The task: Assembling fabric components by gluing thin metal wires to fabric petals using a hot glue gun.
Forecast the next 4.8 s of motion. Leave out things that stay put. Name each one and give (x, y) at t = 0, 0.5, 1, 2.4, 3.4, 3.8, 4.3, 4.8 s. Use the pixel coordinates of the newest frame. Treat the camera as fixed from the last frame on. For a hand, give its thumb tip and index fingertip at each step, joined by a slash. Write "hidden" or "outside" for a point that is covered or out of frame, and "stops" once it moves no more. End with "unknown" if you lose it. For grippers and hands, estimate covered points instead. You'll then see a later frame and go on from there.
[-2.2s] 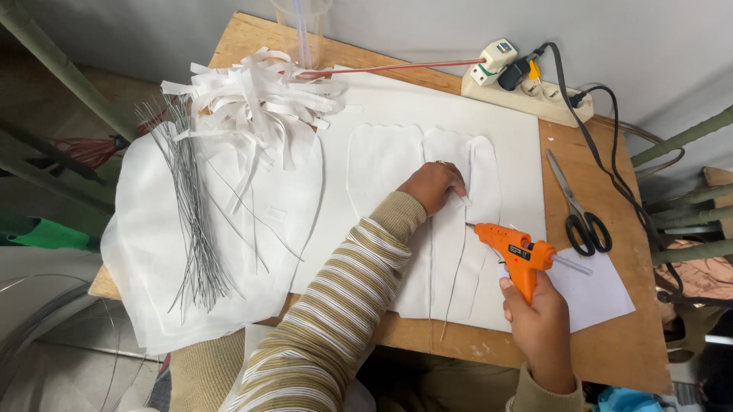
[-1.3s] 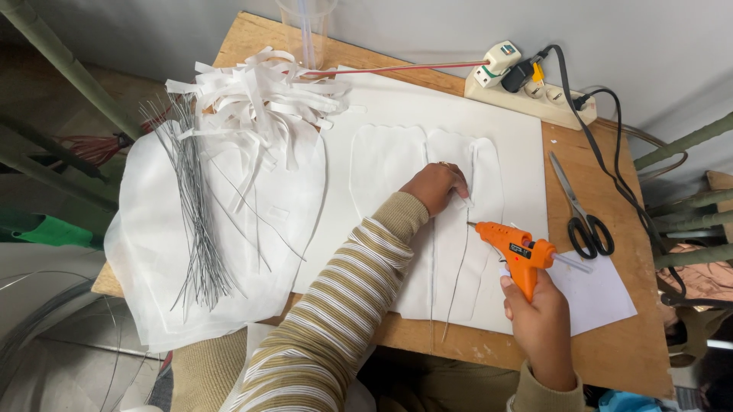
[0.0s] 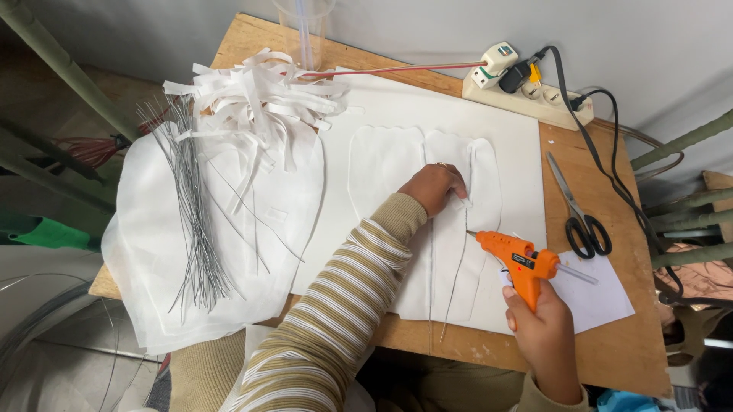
orange hot glue gun: (521, 260) (607, 305) (612, 304) (625, 314) stops
narrow white fabric strip: (466, 201) (466, 194) (465, 196) (471, 229) (464, 238) (464, 247) stops
left hand: (445, 190)/(463, 199) (457, 181)/(472, 177) (464, 178)/(474, 178) (462, 195)/(469, 195) (460, 202)/(458, 202) (459, 223)/(463, 203) (457, 225)/(462, 204) (455, 229)/(460, 206)
right hand: (510, 290)/(508, 291) (584, 319)/(584, 328) (609, 317)/(626, 332) (478, 268)/(473, 264) (456, 302)/(453, 282) (522, 300)/(534, 283) (542, 336)/(530, 285) (560, 292)/(570, 286)

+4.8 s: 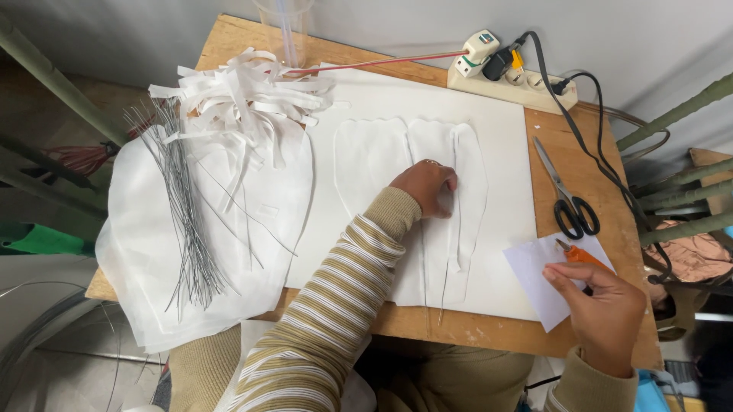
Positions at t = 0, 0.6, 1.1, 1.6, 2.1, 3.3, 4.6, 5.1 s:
left hand: (445, 216)/(449, 193) (445, 183)/(451, 181) (454, 228)/(458, 180) (452, 231)/(461, 173) (456, 234)/(457, 172) (456, 239)/(451, 183) stops
right hand: (548, 270)/(557, 264) (527, 258)/(522, 246) (484, 229)/(463, 202) (481, 246)/(463, 216) (481, 219)/(462, 192) (490, 218)/(470, 189) (484, 216)/(467, 187) (478, 247)/(464, 222)

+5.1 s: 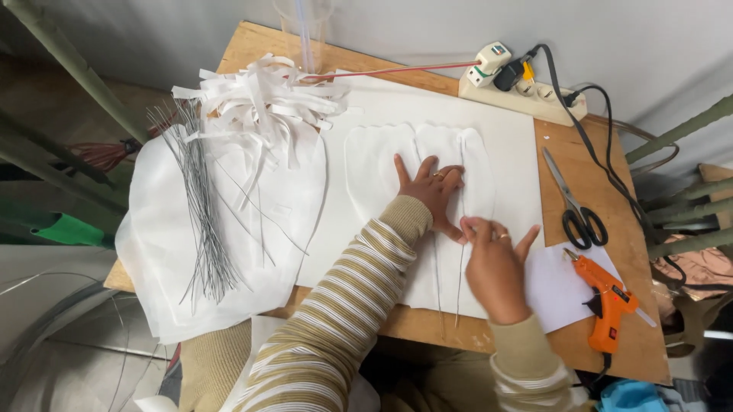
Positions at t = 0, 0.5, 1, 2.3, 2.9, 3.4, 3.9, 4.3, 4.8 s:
left hand: (463, 245)/(457, 193) (468, 206)/(456, 182) (548, 265)/(559, 250) (561, 298)/(575, 287) (604, 315)/(618, 305) (595, 290)/(560, 317) (516, 183)/(486, 194) (460, 210)/(466, 212) (468, 221)/(467, 212)
right hand: (485, 251)/(472, 227) (492, 294)/(499, 298) (580, 291)/(557, 278) (631, 321)/(617, 296) (597, 311)/(630, 310) (612, 333)/(648, 339) (538, 301)/(545, 300) (472, 268)/(467, 260) (504, 237)/(503, 227)

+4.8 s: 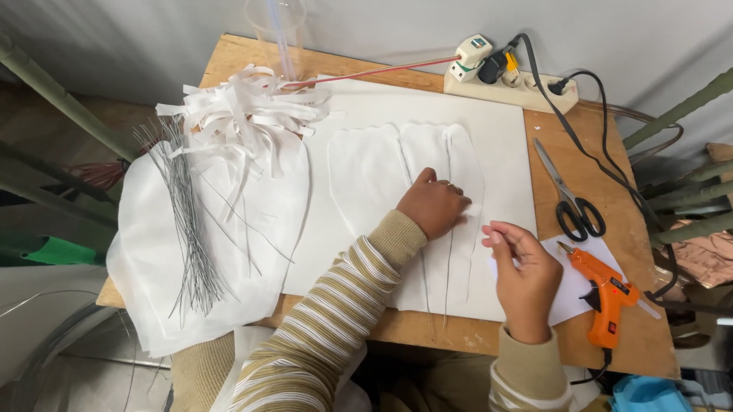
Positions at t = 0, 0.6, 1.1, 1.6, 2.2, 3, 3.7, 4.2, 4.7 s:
orange hot glue gun: (606, 286) (610, 287) (607, 292) (528, 253) (507, 243) (503, 244) (502, 239) (504, 249) (504, 251)
narrow white fabric strip: (460, 219) (459, 204) (453, 204) (449, 200) (438, 194) stops
left hand: (461, 219)/(460, 211) (466, 197)/(442, 204) (463, 187)/(453, 204) stops
right hand: (493, 236)/(492, 226) (593, 304)/(614, 317) (602, 319)/(599, 323) (519, 290)/(507, 259) (495, 273)/(489, 262) (494, 278)/(487, 267) (492, 273)/(485, 261) (495, 285)/(489, 275) (496, 286)/(490, 275)

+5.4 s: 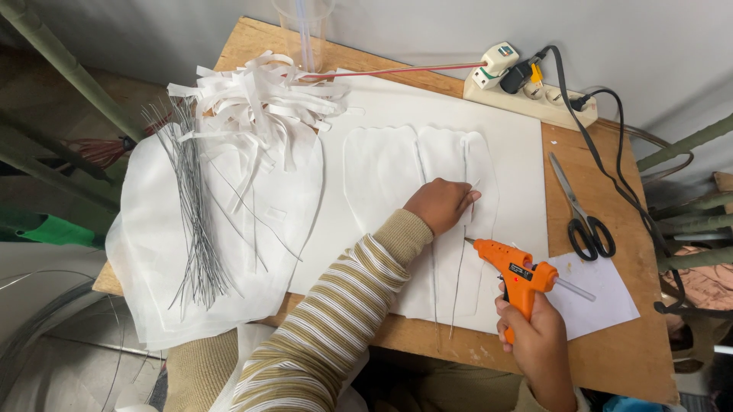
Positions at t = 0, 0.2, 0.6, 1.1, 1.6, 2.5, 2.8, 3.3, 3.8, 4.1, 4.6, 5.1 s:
right hand: (502, 302)/(498, 290) (503, 299)/(497, 288) (503, 302)/(496, 296) (505, 305)/(497, 286) (504, 305)/(495, 294) (504, 313)/(495, 306) (504, 307)/(495, 300) (505, 304)/(497, 297) (503, 301)/(494, 291) (503, 294)/(494, 285) (502, 295)/(497, 286) (508, 310)/(498, 300)

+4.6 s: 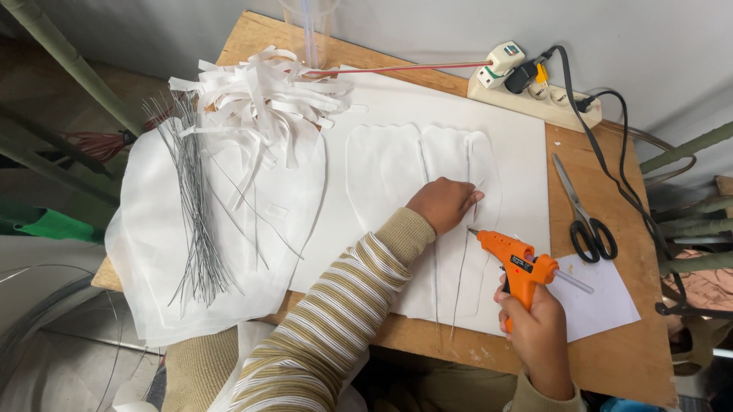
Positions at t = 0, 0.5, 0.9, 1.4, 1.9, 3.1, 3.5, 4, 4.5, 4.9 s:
orange hot glue gun: (520, 261) (522, 276) (570, 296) (611, 307) stops
narrow white fabric strip: (478, 204) (479, 205) (480, 205) (483, 209) (490, 213) (469, 241) (471, 244) (471, 252) stops
left hand: (481, 193)/(463, 208) (481, 194)/(463, 208) (482, 195)/(460, 208) (486, 199)/(462, 214) (488, 206)/(482, 215) (461, 214)/(461, 215) (467, 220)/(459, 213) (456, 250)/(466, 206) stops
right hand: (505, 296)/(500, 287) (510, 312)/(500, 301) (554, 325)/(545, 311) (605, 322)/(611, 347) (476, 238)/(492, 206) (466, 273)/(462, 264) (465, 285)/(460, 271) (488, 287)/(469, 273) (483, 270)/(464, 257) (489, 270)/(489, 217)

